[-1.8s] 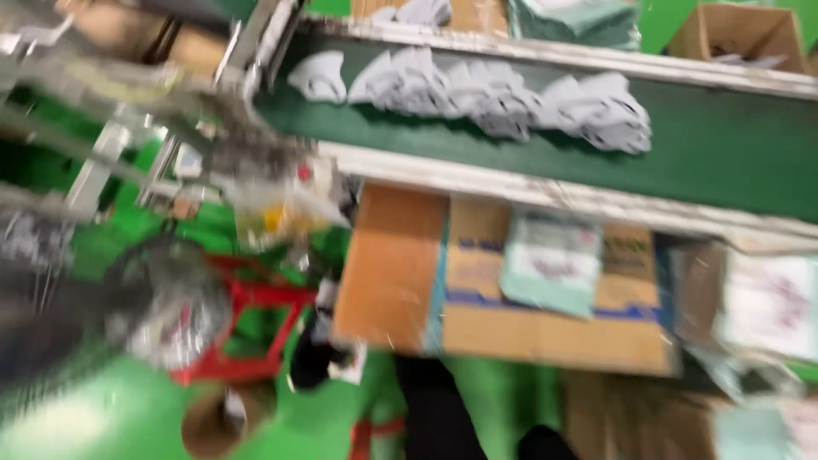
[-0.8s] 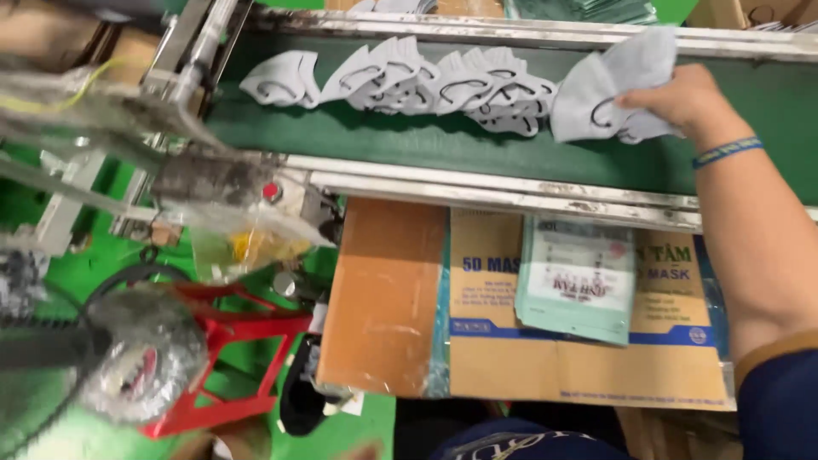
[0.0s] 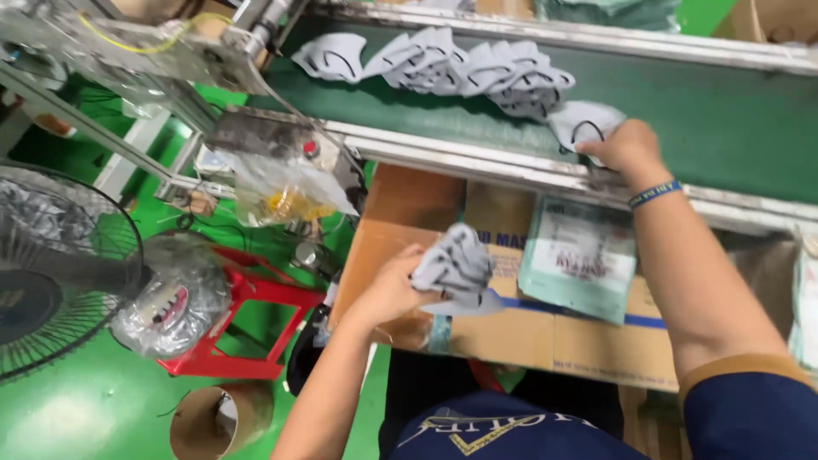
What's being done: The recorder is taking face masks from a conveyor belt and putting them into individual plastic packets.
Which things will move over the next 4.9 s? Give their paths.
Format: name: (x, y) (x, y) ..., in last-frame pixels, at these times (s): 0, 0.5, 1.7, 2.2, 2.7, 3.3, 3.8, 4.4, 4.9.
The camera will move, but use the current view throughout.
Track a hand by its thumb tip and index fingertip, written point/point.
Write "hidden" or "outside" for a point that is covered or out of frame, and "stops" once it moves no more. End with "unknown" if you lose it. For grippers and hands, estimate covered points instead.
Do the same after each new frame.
stack of grey face masks: (454, 268) (475, 267) (409, 210) (425, 220) stops
single grey face mask: (584, 126) (491, 222) hidden hidden hidden hidden hidden hidden hidden
stack of grey face masks: (518, 74) (518, 74) (518, 74) (513, 96) (501, 299) (465, 338) (509, 308) (535, 369) (530, 334)
mint green plastic packet: (580, 258) (580, 258) (580, 258) (580, 258) (580, 258) (580, 258) (580, 258) (563, 249) (556, 273)
left hand: (447, 293)/(449, 260) (452, 289)/(476, 260) (415, 192)/(380, 162) (537, 108)/(549, 94) (487, 316)/(490, 228) (462, 332)/(463, 296) (477, 367)/(475, 296) (513, 360)/(545, 308) (507, 339)/(525, 324)
right hand: (583, 151)/(623, 147) (527, 273)/(511, 236) (490, 258)/(494, 241) (559, 257)/(561, 251) (499, 310)/(515, 272) (477, 350)/(479, 308) (488, 345)/(490, 323) (561, 311)/(560, 297) (577, 275)/(560, 273)

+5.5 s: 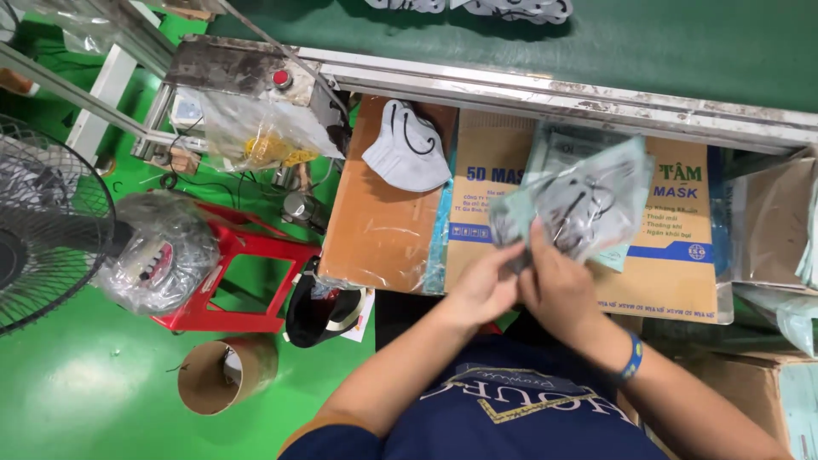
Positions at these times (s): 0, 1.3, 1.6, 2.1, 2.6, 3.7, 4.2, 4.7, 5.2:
stack of grey face masks: (569, 215) outside stops
stack of grey face masks: (518, 9) (518, 9) outside outside (531, 227) (486, 248) (477, 280) (515, 288) (563, 318)
mint green plastic packet: (573, 204) (794, 27) stops
mint green plastic packet: (582, 143) (582, 143) (582, 143) (582, 143) (582, 143) (582, 143) (582, 143) (582, 143) (602, 185)
left hand: (519, 245)/(526, 235) (605, 11)/outside (476, 39)/outside (548, 28)/(558, 9) (507, 239)/(503, 156) (474, 294)/(470, 215) (470, 284)/(470, 253) (483, 358)/(488, 246) (536, 308)/(579, 254)
right hand: (526, 266)/(535, 219) outside (719, 206)/(709, 203) (564, 140)/(573, 110) (540, 248)/(540, 219) (489, 282)/(521, 209) (495, 303)/(522, 228) (503, 319)/(507, 292) (584, 253)/(592, 252)

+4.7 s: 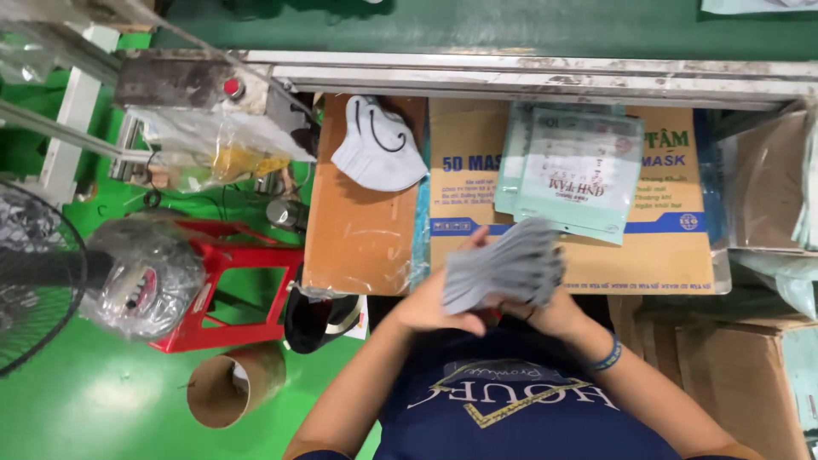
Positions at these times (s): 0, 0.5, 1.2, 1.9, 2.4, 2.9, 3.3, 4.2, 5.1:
stack of grey face masks: (505, 268) (561, 292) (531, 222) (591, 317) (584, 314) outside stops
stack of grey face masks: outside outside outside outside outside outside outside (465, 243) (460, 246)
mint green plastic packet: (578, 170) (581, 151) (608, 197) (583, 309) (578, 298) outside stops
left hand: (477, 343)/(472, 229) (531, 284)/(572, 224) (509, 228)/(518, 210) (555, 311)/(563, 282) (531, 274)/(526, 264) outside outside (464, 260)/(453, 179) (452, 261)/(465, 243)
right hand: (498, 299)/(500, 271) (577, 222)/(586, 220) (587, 204)/(573, 195) (547, 288)/(549, 274) (588, 257)/(583, 256) outside (695, 166)/(689, 160) (481, 263)/(480, 204) (558, 210)/(557, 180)

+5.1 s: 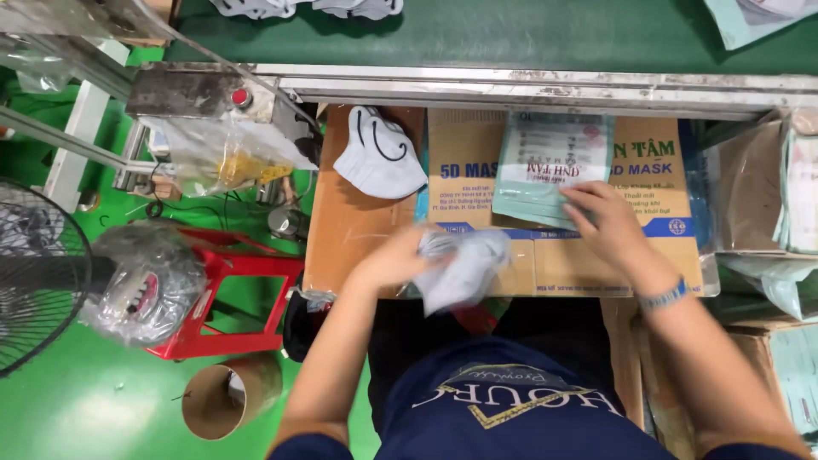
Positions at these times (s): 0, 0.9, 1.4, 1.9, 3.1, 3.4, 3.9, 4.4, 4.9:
stack of grey face masks: (461, 267) (504, 250) (548, 223) (545, 321) (715, 23) stops
stack of grey face masks: (358, 8) (358, 8) (358, 8) hidden outside outside (493, 245) (470, 258) (470, 274)
mint green plastic packet: (553, 169) (537, 178) (548, 220) (547, 305) (698, 23) stops
left hand: (453, 282)/(466, 265) (485, 258)/(498, 231) (503, 244)/(509, 230) (518, 308)/(512, 293) (355, 38)/outside outside (470, 265)/(463, 191) (459, 272)/(454, 226) (464, 295)/(455, 243)
right hand: (553, 233)/(551, 205) (543, 215)/(528, 207) (507, 276)/(506, 233) (551, 304)/(539, 291) (653, 226)/(652, 220) (557, 173)/(562, 152) (510, 254)/(511, 224) (479, 274)/(471, 232) (479, 293)/(476, 240)

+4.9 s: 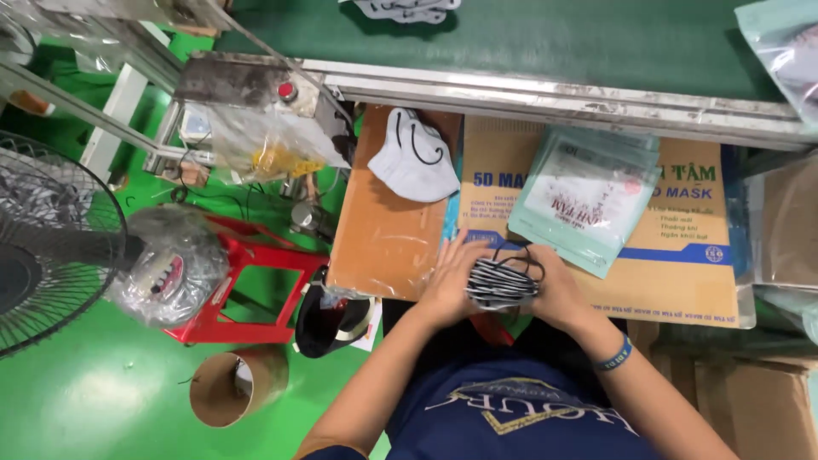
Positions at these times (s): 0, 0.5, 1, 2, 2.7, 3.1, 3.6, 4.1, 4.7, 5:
stack of grey face masks: (501, 281) (538, 268) (531, 304) (526, 262) (598, 250) (589, 343) (618, 256) (740, 13) stops
stack of grey face masks: (406, 10) (406, 10) (406, 10) (406, 10) (406, 10) (406, 10) (406, 10) outside (575, 81) (548, 219)
mint green plastic packet: (583, 199) (583, 199) (585, 184) (625, 236) (593, 245) (587, 324) (611, 248) (719, 18) stops
left hand: (494, 302)/(488, 249) (508, 299)/(502, 250) (518, 283)/(516, 232) (513, 257)/(530, 234) (539, 286)/(550, 271) (567, 338)/(565, 325) (589, 219)/(578, 217) (387, 19)/outside (550, 125)/(526, 61) (516, 251)/(519, 183)
right hand: (508, 302)/(510, 247) (526, 291)/(517, 263) (565, 245)/(566, 233) (561, 253)/(558, 227) (559, 295)/(572, 251) (585, 334)/(571, 305) (680, 259)/(671, 246) (700, 289)/(693, 287) (528, 195)/(596, 129) (560, 246)/(565, 225)

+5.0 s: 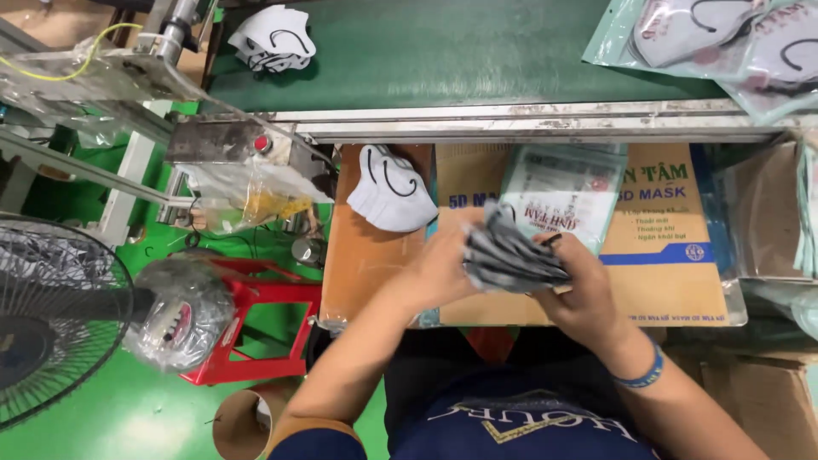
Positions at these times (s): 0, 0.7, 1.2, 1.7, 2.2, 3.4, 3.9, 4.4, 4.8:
stack of grey face masks: (511, 256) (492, 330) (523, 292) (521, 321) (541, 331) (574, 371) (556, 365) (716, 6) (716, 6)
stack of grey face masks: (272, 38) (272, 38) (272, 38) (272, 38) (272, 38) (272, 38) (272, 38) (272, 38) (374, 29)
mint green plastic packet: (562, 202) (562, 202) (562, 202) (545, 204) (553, 207) (561, 365) (552, 356) (688, 8) (688, 8)
left hand: (491, 284)/(485, 219) (487, 318)/(489, 287) (495, 355)/(478, 280) (503, 301)/(509, 251) (533, 324)/(538, 298) (554, 366)/(564, 342) (523, 339)/(518, 329) (449, 44)/outside (402, 50)/(398, 20)
right hand: (537, 274)/(538, 255) (520, 322)/(514, 302) (509, 329)/(510, 300) (558, 256)/(555, 246) (539, 237)/(529, 222) (537, 339)/(532, 300) (586, 335)/(574, 326) (734, 253)/(731, 241) (689, 225)/(693, 212)

